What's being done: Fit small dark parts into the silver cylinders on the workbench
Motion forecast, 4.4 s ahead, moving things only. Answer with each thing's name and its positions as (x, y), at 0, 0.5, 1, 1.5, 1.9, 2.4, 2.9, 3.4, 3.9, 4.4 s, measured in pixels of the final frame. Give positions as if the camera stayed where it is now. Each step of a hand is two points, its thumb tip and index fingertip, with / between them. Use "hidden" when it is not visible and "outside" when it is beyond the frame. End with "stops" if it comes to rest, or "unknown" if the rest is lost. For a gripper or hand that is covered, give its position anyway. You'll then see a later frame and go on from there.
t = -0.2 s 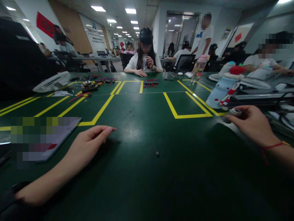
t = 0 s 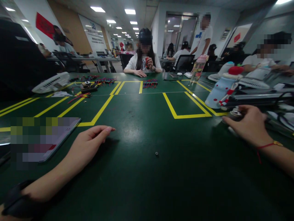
silver cylindrical motor: (233, 116) (230, 118) (230, 118) (230, 118) (230, 118) (230, 118) (192, 126) (166, 147) stops
left hand: (115, 128)/(115, 131) (115, 130)/(115, 134) (115, 130)/(116, 134) (115, 131)/(116, 135) (115, 131)/(116, 135) (113, 132)/(113, 134) (115, 131)/(115, 134) (118, 132)/(118, 134) (168, 139)/(170, 140) (159, 156)/(160, 151)
right hand: (225, 116)/(236, 106) (161, 151)/(156, 153) (233, 112)/(233, 112) (235, 112)/(237, 112) (235, 111)/(239, 113) (232, 113)/(235, 111) (193, 129)/(194, 117) (166, 157)/(164, 140) stops

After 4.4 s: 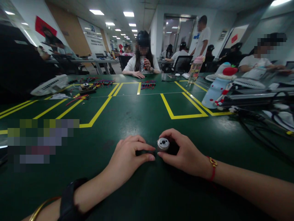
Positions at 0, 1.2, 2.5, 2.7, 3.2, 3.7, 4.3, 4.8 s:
silver cylindrical motor: (163, 145) (221, 117) (221, 117) (221, 117) (222, 117) (167, 142) (161, 146) (162, 146)
left hand: (155, 156)/(156, 151) (105, 131)/(108, 136) (105, 134)/(107, 137) (105, 134)/(108, 138) (105, 134)/(107, 138) (107, 134)/(109, 138) (164, 143)/(166, 142) (157, 157)/(157, 154)
right hand: (161, 155)/(159, 140) (162, 142)/(160, 140) (227, 111)/(229, 110) (227, 113)/(229, 112) (221, 119)/(228, 113) (171, 148)/(168, 135) (159, 160)/(158, 136) (161, 155)/(158, 140)

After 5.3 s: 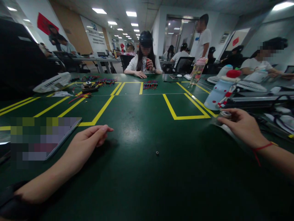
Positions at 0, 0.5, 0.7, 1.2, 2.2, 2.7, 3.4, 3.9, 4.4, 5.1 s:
silver cylindrical motor: (222, 118) (224, 119) (224, 119) (224, 119) (224, 119) (224, 119) (224, 119) (196, 123) (166, 148) (167, 148)
small dark ring-shaped part: (157, 153) (157, 153) hidden hidden hidden hidden hidden hidden (167, 145) (159, 154)
left hand: (109, 127)/(113, 131) (110, 128)/(113, 133) (110, 129)/(113, 134) (110, 129)/(113, 135) (110, 130)/(113, 136) (109, 131)/(113, 136) (109, 131)/(113, 136) (112, 131)/(114, 136) (139, 138)/(139, 137) (157, 154)/(160, 154)
right hand: (217, 118)/(221, 112) (178, 146)/(176, 126) (158, 154)/(157, 153) (231, 112)/(235, 112) (229, 114)/(233, 114) (229, 114)/(233, 114) (230, 114)/(233, 114) (199, 126)/(203, 116) (166, 160)/(166, 138) (166, 158)/(162, 142)

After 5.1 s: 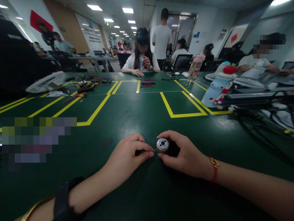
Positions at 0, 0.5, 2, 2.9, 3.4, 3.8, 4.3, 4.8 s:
silver cylindrical motor: (162, 146) (213, 114) (223, 116) (223, 116) (213, 115) (161, 144) (161, 148) (163, 148)
left hand: (153, 153)/(155, 153) (105, 128)/(108, 130) (106, 130)/(107, 132) (105, 131)/(106, 132) (106, 130)/(106, 132) (107, 131)/(107, 134) (159, 148)/(165, 145) (152, 156)/(155, 155)
right hand: (161, 156)/(157, 140) (209, 115)/(213, 111) (229, 108)/(230, 110) (229, 110)/(233, 112) (213, 116)/(218, 109) (164, 150)/(161, 139) (161, 159)/(159, 139) (163, 159)/(160, 143)

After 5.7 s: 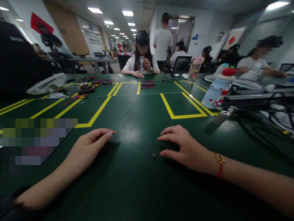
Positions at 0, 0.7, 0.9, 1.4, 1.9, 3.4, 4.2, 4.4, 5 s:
silver cylindrical motor: (222, 117) (222, 117) (222, 117) (222, 117) (222, 117) (163, 148) (173, 138) (200, 121) (217, 117)
left hand: (115, 132)/(115, 134) (115, 133)/(115, 135) (116, 133)/(116, 135) (115, 134)/(115, 135) (115, 134)/(114, 136) (165, 146)/(169, 144) (145, 149)/(147, 142) (117, 133)/(119, 134) (110, 131)/(111, 134)
right hand: (164, 154)/(160, 141) (229, 111)/(231, 112) (228, 110)/(230, 111) (226, 110)/(231, 111) (226, 113)/(229, 112) (163, 160)/(160, 142) (174, 144)/(174, 130) (198, 124)/(199, 112) (184, 140)/(179, 126)

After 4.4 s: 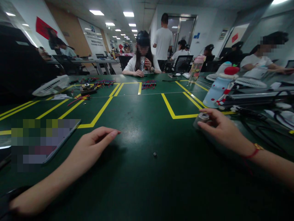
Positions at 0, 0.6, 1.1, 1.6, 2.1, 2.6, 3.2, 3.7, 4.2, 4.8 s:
silver cylindrical motor: (201, 121) (219, 116) (219, 116) (219, 116) (219, 116) (219, 116) (174, 137) (162, 147) (164, 147) (220, 115)
small dark ring-shaped part: (155, 154) (155, 154) hidden hidden hidden hidden hidden (163, 144) (157, 153) (155, 153)
left hand: (118, 133)/(120, 134) (111, 131)/(112, 134) (113, 134)/(113, 137) (112, 134)/(112, 137) (112, 135)/(112, 137) (111, 135)/(112, 137) (113, 135)/(113, 138) (153, 144)/(158, 140) (155, 153)/(157, 152) (114, 130)/(116, 134)
right hand: (199, 124)/(200, 112) (185, 140)/(180, 126) (205, 114)/(204, 112) (225, 109)/(225, 109) (222, 110)/(225, 111) (224, 111)/(226, 111) (181, 141)/(178, 130) (163, 160)/(162, 136) (165, 156)/(161, 140) (215, 116)/(222, 109)

